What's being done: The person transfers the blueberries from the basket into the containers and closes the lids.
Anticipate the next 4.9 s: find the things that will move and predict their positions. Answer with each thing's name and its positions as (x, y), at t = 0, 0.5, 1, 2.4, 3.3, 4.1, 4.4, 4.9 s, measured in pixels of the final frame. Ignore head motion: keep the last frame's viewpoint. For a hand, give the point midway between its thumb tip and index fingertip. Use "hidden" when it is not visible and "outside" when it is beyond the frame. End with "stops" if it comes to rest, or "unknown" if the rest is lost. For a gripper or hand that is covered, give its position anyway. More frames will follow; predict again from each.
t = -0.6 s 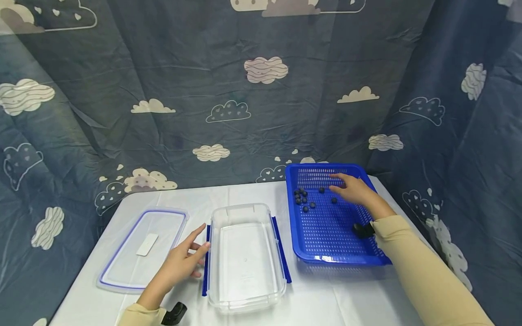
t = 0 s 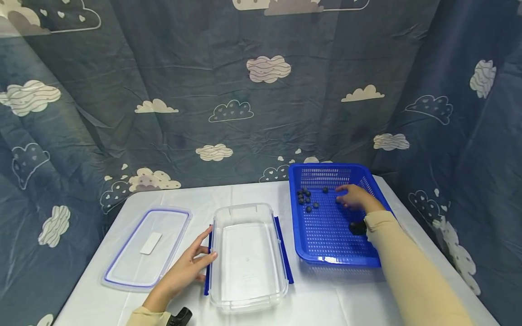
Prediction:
blueberry: (337, 201) (337, 202) (338, 202) (332, 190) (309, 184) (280, 184) (268, 188) (250, 197)
right hand: (343, 195) (343, 198) (344, 200) (339, 189) (316, 183) (287, 184) (275, 188) (258, 198)

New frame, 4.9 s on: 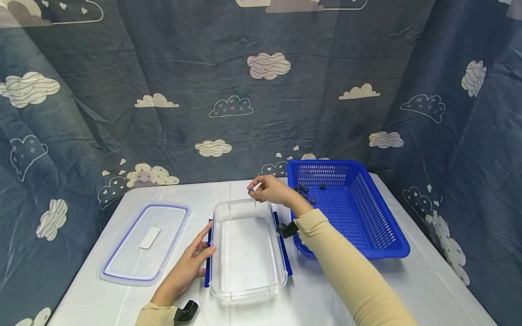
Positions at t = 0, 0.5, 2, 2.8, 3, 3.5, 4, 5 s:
blueberry: (250, 192) (239, 201) (230, 221) stops
right hand: (257, 193) (246, 201) (236, 220) (242, 214) (245, 211) (253, 201) (266, 193) (315, 175)

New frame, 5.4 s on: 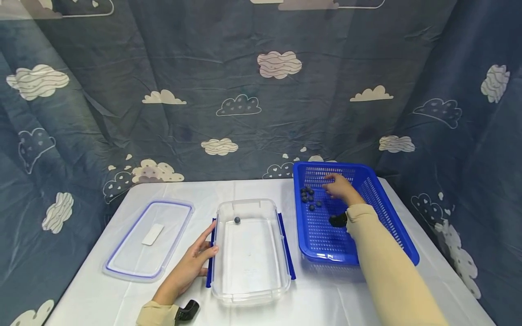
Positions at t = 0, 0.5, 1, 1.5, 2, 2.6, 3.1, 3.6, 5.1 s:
blueberry: (329, 189) (329, 189) (328, 188) (328, 188) (328, 189) (322, 189) (318, 188) (320, 190) (321, 185)

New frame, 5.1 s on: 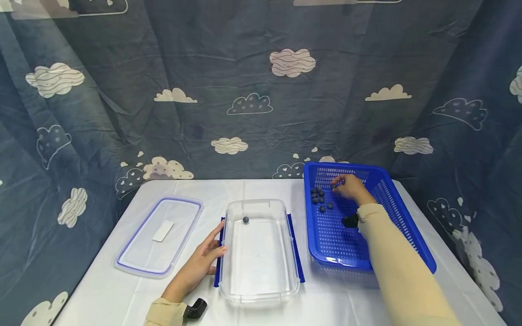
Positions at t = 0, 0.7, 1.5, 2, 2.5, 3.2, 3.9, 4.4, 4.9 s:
blueberry: (333, 187) (322, 179) (305, 189) (266, 216) (245, 227) (239, 238) (231, 248) stops
right hand: (339, 187) (327, 178) (311, 183) (282, 198) (266, 210) (258, 215) (280, 181) (317, 174) (336, 187)

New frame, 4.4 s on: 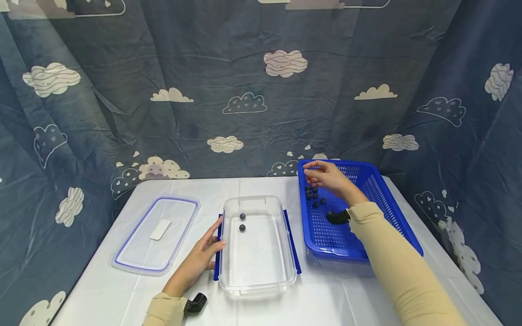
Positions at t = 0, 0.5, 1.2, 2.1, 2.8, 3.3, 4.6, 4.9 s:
blueberry: (323, 201) (323, 201) (323, 201) (324, 200) (323, 200) (321, 197) (307, 183) (302, 182)
right hand: (310, 171) (328, 182) (331, 197) (330, 200) (329, 201) (327, 197) (312, 184) (307, 182)

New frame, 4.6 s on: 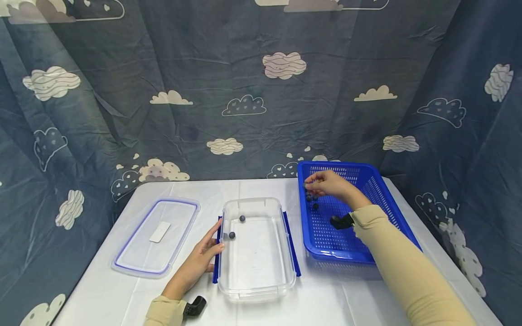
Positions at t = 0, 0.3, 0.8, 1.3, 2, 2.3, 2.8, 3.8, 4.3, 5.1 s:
blueberry: (306, 185) (300, 184) (285, 185) (266, 189) (243, 207) (240, 208) (275, 270) stops
right hand: (312, 185) (307, 184) (293, 184) (275, 190) (256, 205) (254, 206) (257, 205) (270, 193) (284, 187) (304, 184)

